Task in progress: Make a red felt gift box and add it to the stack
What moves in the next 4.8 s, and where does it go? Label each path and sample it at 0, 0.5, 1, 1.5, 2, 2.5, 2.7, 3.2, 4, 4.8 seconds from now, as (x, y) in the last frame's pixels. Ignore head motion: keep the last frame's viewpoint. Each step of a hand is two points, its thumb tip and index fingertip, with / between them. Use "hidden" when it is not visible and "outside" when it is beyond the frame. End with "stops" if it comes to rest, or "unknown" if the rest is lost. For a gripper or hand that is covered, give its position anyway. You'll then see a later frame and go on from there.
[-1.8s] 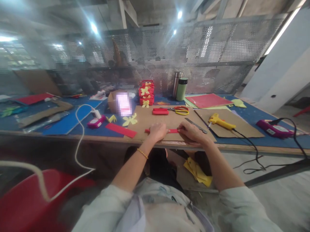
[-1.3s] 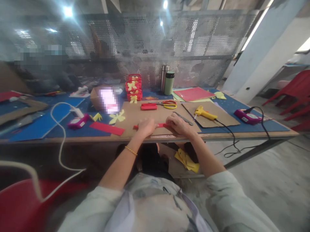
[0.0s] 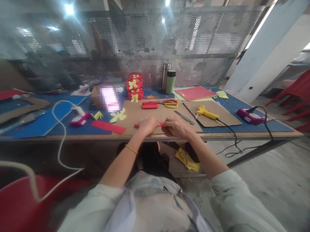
left hand: (158, 124)/(154, 126) (153, 124)/(151, 127) (145, 124)/(144, 128) (146, 123)/(143, 128) (148, 125)/(144, 127) (146, 125)/(143, 129) (145, 125)/(143, 129) (144, 124)/(142, 129) (145, 124)/(142, 128) (154, 135)/(151, 127)
right hand: (166, 126)/(161, 130) (163, 126)/(159, 129) (165, 126)/(158, 128) (161, 130)/(157, 128) (161, 131)/(156, 128) (159, 130)/(158, 131) (158, 130)/(158, 131) (157, 130)/(154, 130) (156, 131)/(152, 128) (153, 134)/(153, 129)

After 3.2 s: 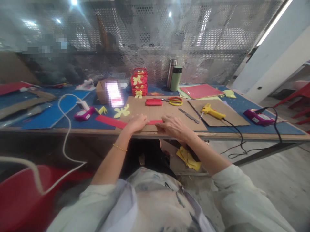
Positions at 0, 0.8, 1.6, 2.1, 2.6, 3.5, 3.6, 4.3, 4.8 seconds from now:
left hand: (148, 121)/(145, 125) (148, 121)/(145, 125) (157, 132)/(155, 124) (152, 135)/(148, 124) (159, 136)/(154, 125) (160, 138)/(160, 123) (160, 138)/(160, 123) (160, 138)/(163, 122) (159, 138)/(164, 122)
right hand: (160, 127)/(157, 127) (159, 128)/(155, 125) (156, 131)/(156, 126) (158, 130)/(154, 125) (158, 130)/(156, 126) (175, 122)/(170, 123) (167, 124)/(165, 126) (172, 122)/(172, 123) (173, 119)/(174, 122)

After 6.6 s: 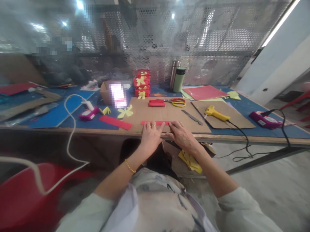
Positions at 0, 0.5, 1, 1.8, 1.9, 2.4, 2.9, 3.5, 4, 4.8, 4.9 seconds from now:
left hand: (162, 139)/(163, 123) (154, 139)/(151, 123) (155, 139)/(158, 123) (152, 133)/(148, 125) (153, 132)/(147, 126) (147, 123)/(147, 126) (147, 122)/(148, 125) (146, 119)/(148, 122) stops
right hand: (166, 132)/(165, 127) (164, 132)/(168, 130) (160, 132)/(161, 125) (160, 134)/(164, 126) (160, 133)/(165, 128) (168, 123)/(168, 127) (168, 124)/(169, 127) (168, 119)/(167, 123) stops

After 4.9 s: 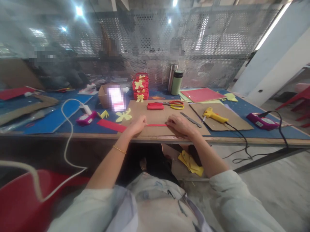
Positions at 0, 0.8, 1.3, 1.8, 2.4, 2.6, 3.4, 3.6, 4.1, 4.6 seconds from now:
left hand: (145, 124)/(145, 125) (152, 125)/(163, 124) (155, 127)/(165, 125) (157, 130)/(163, 125) (154, 127)/(166, 123) (154, 127)/(165, 123) (154, 128)/(163, 124) (147, 128)/(151, 123) (146, 130)/(147, 132) (149, 130)/(156, 123)
right hand: (168, 123)/(168, 124) (172, 123)/(170, 124) (178, 122)/(173, 119) (162, 136)/(162, 125) (166, 137)/(170, 125) (167, 139)/(172, 125) (163, 132)/(162, 129) (163, 133)/(162, 128) (159, 135)/(159, 125) (157, 137)/(159, 125)

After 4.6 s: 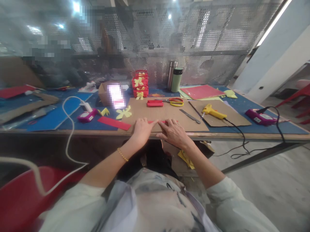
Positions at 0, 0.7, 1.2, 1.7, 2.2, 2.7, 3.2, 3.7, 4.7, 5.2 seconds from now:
narrow folded red felt strip: (156, 121) (155, 122) (156, 121) (155, 122) (154, 122) (156, 122) (159, 115) (157, 106) (158, 106) (158, 101)
left hand: (148, 126)/(156, 120) (139, 125)/(140, 124) (160, 132)/(155, 122) (155, 130)/(146, 123) (156, 131)/(145, 124) (152, 123)/(150, 125) (156, 117)/(157, 120) (156, 111)/(158, 112) (154, 109)/(156, 112) (156, 104)/(157, 107)
right hand: (156, 134)/(158, 122) (156, 137)/(159, 124) (158, 136)/(159, 124) (158, 139)/(159, 124) (157, 139)/(158, 123) (158, 127)/(160, 124) (161, 120)/(161, 121) (159, 113)/(161, 115) (165, 104)/(165, 108) (162, 101)/(160, 105)

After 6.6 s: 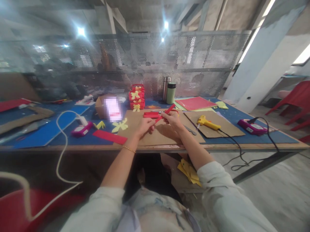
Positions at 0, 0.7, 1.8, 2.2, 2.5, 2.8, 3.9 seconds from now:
left hand: (157, 121)/(154, 127) (156, 123)/(156, 121) (157, 122)/(155, 123) (155, 120)/(156, 123) (155, 121)/(156, 125) stops
right hand: (158, 112)/(163, 119) (157, 114)/(163, 120) (157, 115)/(161, 121) (157, 113)/(161, 119) (161, 111)/(165, 116) (162, 108)/(166, 115) (172, 102)/(167, 109)

